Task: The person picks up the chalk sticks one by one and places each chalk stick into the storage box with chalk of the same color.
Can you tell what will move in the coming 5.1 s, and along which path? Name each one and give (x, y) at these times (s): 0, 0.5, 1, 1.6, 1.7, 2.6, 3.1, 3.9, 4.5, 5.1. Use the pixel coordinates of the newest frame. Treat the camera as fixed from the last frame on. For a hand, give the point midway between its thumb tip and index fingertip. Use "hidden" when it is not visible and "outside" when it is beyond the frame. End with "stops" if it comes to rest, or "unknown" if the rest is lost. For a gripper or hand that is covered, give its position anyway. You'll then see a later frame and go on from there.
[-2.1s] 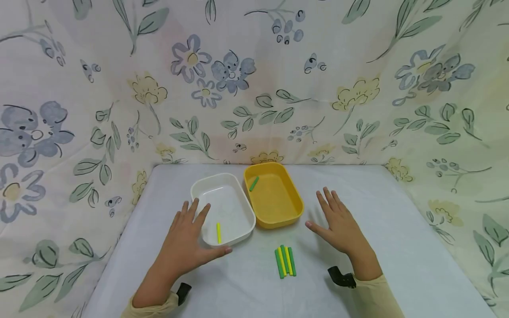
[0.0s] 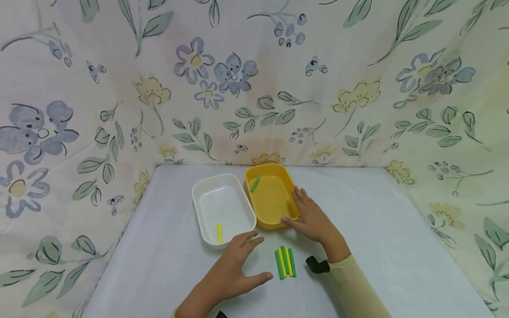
green chalk stick: (279, 265) (279, 265) (279, 265) (279, 261) (279, 261) (276, 250) (273, 242) (269, 228) (266, 220) (263, 216)
left hand: (267, 259) (279, 268) (282, 267) (282, 266) (282, 266) (277, 253) (275, 244) (268, 229) (266, 221) (262, 217)

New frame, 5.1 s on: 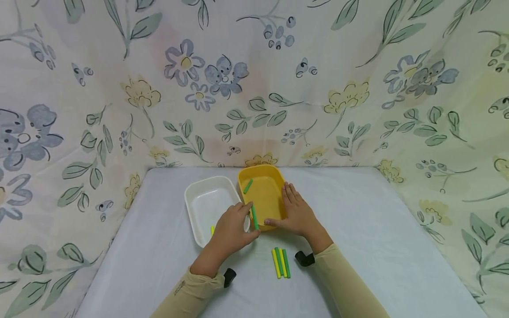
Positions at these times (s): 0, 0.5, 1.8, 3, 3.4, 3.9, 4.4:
green chalk stick: (254, 217) (255, 215) (275, 203) stops
left hand: (255, 218) (256, 216) (258, 213) (262, 223) (266, 232) (274, 243) (279, 252)

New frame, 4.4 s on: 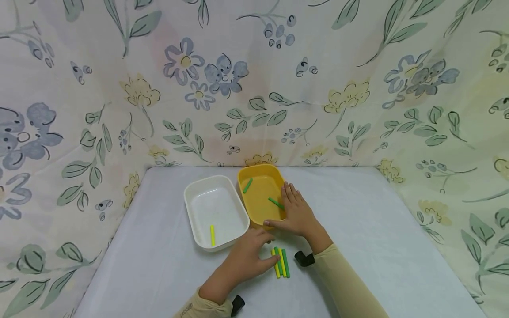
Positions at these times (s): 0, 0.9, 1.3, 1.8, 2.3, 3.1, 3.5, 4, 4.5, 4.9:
green chalk stick: (286, 263) (286, 263) (286, 263) (287, 261) (287, 253) (279, 235) (273, 230) (268, 225) (262, 220) (258, 216)
left hand: (278, 251) (287, 262) (288, 263) (289, 265) (289, 255) (281, 238) (275, 233) (270, 227) (263, 220) (259, 216)

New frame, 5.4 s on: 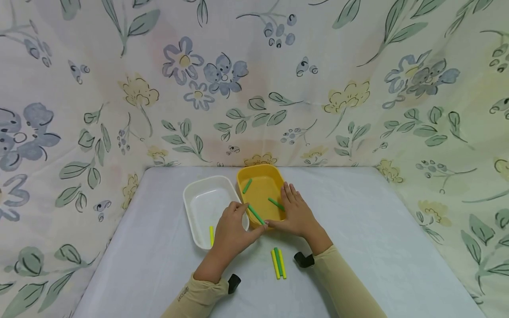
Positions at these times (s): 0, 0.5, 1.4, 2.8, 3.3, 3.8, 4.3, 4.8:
green chalk stick: (256, 216) (257, 216) (258, 215) (282, 212) stops
left hand: (256, 215) (256, 215) (257, 215) (258, 212) (259, 214) (266, 225) (276, 248) (281, 266)

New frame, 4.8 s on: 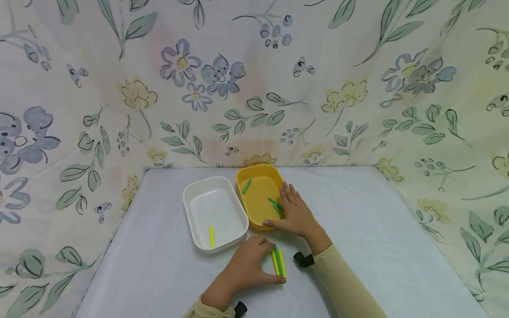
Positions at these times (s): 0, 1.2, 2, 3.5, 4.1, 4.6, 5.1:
green chalk stick: (279, 261) (279, 261) (279, 261) (278, 261) (280, 256) (280, 249) (278, 245)
left hand: (280, 266) (280, 261) (278, 260) (280, 264) (281, 258) (282, 251) (280, 246)

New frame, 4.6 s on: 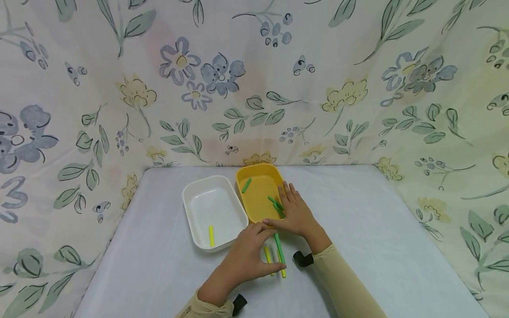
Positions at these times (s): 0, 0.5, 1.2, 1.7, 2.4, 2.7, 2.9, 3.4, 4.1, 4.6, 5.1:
green chalk stick: (280, 248) (277, 244) (276, 241) (274, 240) (270, 238) (269, 238) (269, 237) (268, 236) (267, 229) (265, 224) (263, 218)
left hand: (282, 251) (279, 246) (277, 243) (275, 241) (272, 238) (272, 238) (272, 238) (270, 238) (267, 231) (266, 226) (263, 220)

